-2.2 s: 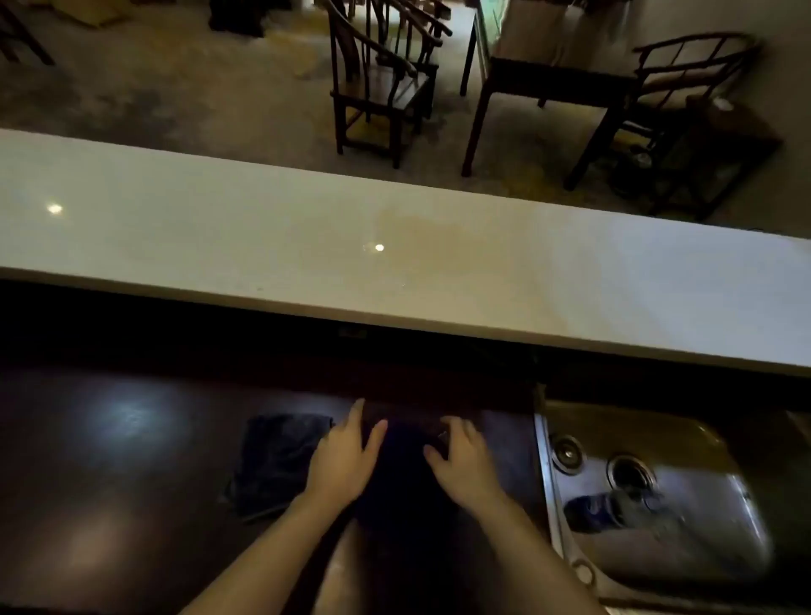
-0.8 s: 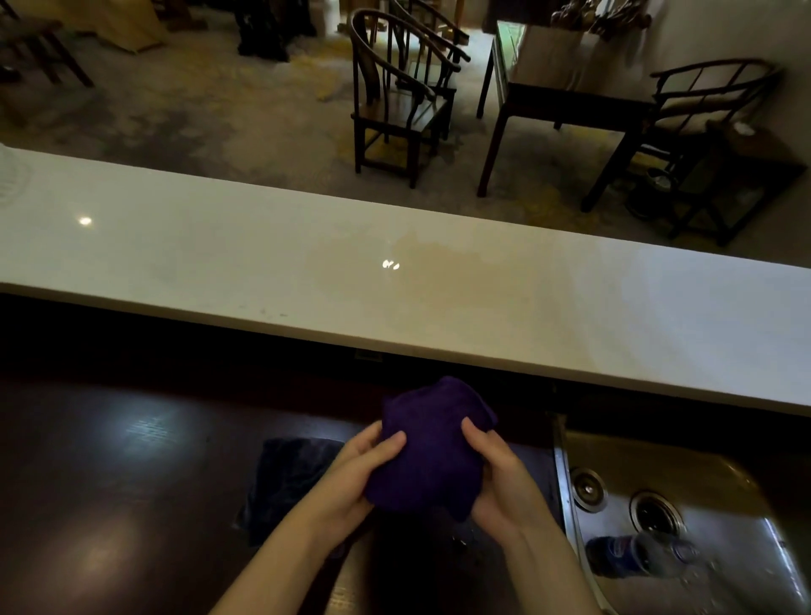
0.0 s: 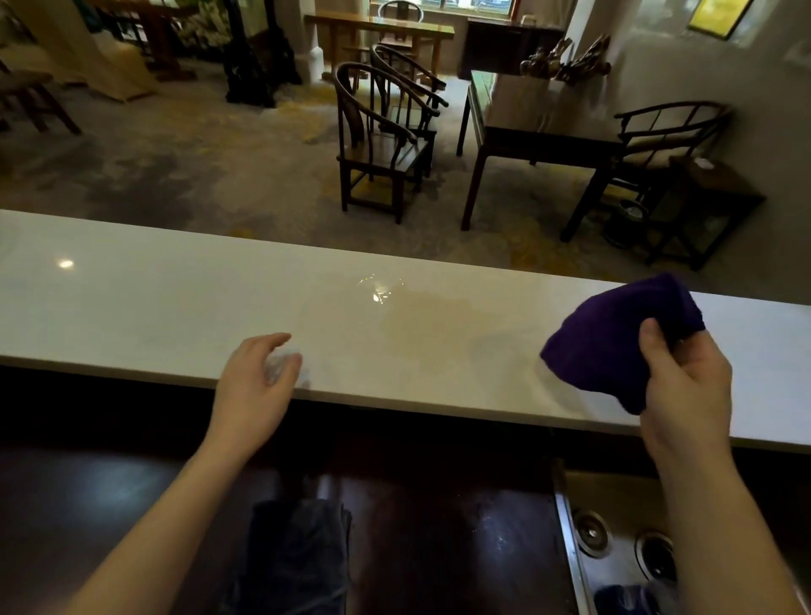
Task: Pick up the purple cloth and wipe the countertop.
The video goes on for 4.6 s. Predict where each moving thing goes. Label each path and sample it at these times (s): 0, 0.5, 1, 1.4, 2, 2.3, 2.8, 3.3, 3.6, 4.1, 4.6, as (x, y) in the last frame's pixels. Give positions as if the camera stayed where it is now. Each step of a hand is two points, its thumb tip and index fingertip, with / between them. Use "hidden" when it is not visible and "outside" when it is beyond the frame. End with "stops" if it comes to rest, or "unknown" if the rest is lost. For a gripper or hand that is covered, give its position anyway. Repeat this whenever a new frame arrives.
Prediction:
purple cloth: (621, 340) (563, 361) (419, 343) (318, 344) (461, 334) (519, 324) (454, 287) (330, 286) (300, 317) (404, 340) (513, 310)
left hand: (294, 359)/(289, 340) (289, 370)/(274, 356) (284, 373)/(273, 356) (258, 373)/(265, 348) (271, 375)/(265, 358) (274, 374)/(266, 358) (274, 375)/(265, 359) (274, 371)/(265, 350) (266, 377)/(258, 339) (259, 379)/(255, 344) (264, 380)/(260, 351)
right hand: (645, 321)/(650, 295) (522, 376)/(522, 357) (378, 369)/(380, 344) (284, 386)/(281, 359) (433, 362)/(434, 340) (488, 334)/(490, 317) (418, 294)/(422, 278) (302, 307)/(298, 293) (278, 353)/(268, 334) (391, 378)/(380, 352) (481, 315)/(482, 300)

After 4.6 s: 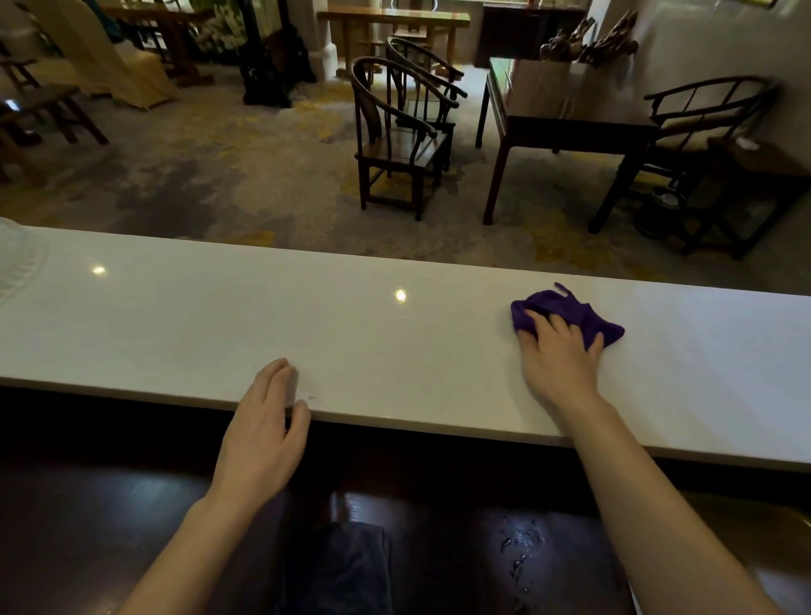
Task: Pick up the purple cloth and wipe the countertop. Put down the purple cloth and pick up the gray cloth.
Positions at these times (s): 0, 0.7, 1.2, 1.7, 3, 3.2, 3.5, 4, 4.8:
purple cloth: (566, 321) (337, 337) (361, 376) (432, 384) (466, 582) stops
gray cloth: (337, 573) (337, 573) (337, 573) (337, 573) (337, 573) (337, 573) (337, 573) (343, 590) (393, 483)
left hand: (299, 403)/(293, 372) (297, 403)/(288, 360) (295, 406)/(290, 364) (375, 367)/(372, 336) (442, 576)/(435, 548) (434, 584)/(423, 538) (344, 572)/(335, 540) (319, 565)/(291, 553) (358, 445)/(365, 440)
right hand: (528, 326)/(527, 309) (305, 377)/(296, 348) (356, 419)/(335, 395) (455, 352)/(429, 337) (493, 567)/(498, 560) (496, 571)/(512, 544) (429, 556)/(440, 522) (340, 572)/(362, 528) (411, 486)/(396, 453)

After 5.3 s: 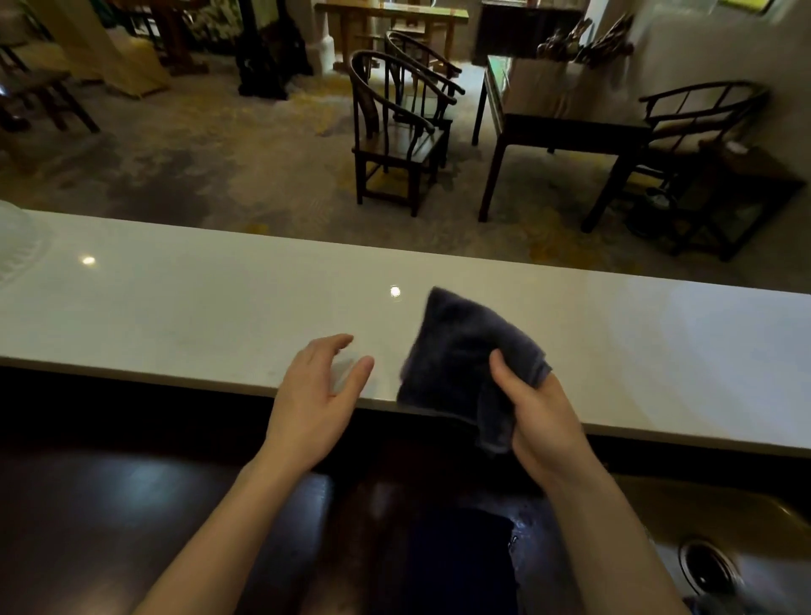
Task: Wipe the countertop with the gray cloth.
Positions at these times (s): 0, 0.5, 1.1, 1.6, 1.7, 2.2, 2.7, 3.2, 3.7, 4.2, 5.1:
gray cloth: (469, 364) (571, 367) (406, 361) (481, 354) (510, 355) (581, 325) (493, 288) (378, 292) (377, 350) (532, 363) (452, 293)
left hand: (367, 361)/(354, 340) (352, 377)/(326, 349) (345, 382)/(324, 349) (349, 381)/(325, 349) (350, 380)/(326, 349) (351, 380)/(328, 347) (350, 378)/(327, 345) (353, 379)/(320, 343) (351, 388)/(314, 341) (347, 389)/(321, 351) (359, 391)/(324, 360)
right hand: (493, 352)/(473, 340) (537, 383)/(541, 341) (367, 402)/(361, 355) (459, 385)/(449, 338) (489, 379)/(482, 333) (544, 321)/(549, 304) (456, 288)/(463, 271) (348, 317)/(341, 291) (369, 394)/(345, 356) (527, 407)/(504, 361) (414, 302)/(417, 280)

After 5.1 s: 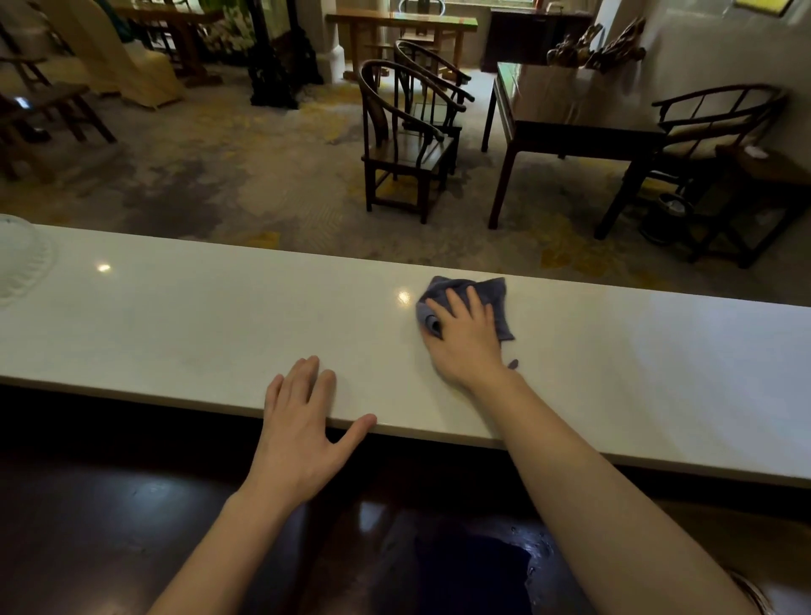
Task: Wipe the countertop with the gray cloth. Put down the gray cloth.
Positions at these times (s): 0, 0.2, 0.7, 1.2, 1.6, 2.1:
gray cloth: (465, 312) (404, 320) (379, 346) (397, 382) (396, 473) (339, 595)
left hand: (368, 416)/(331, 382) (369, 417)/(331, 382) (365, 412)/(330, 378) (363, 346)/(375, 346) (357, 419)/(365, 416) (317, 546)/(313, 548)
right hand: (425, 321)/(428, 296) (369, 344)/(366, 313) (357, 348)/(348, 325) (420, 320)/(394, 319) (438, 427)/(424, 413) (374, 561)/(366, 545)

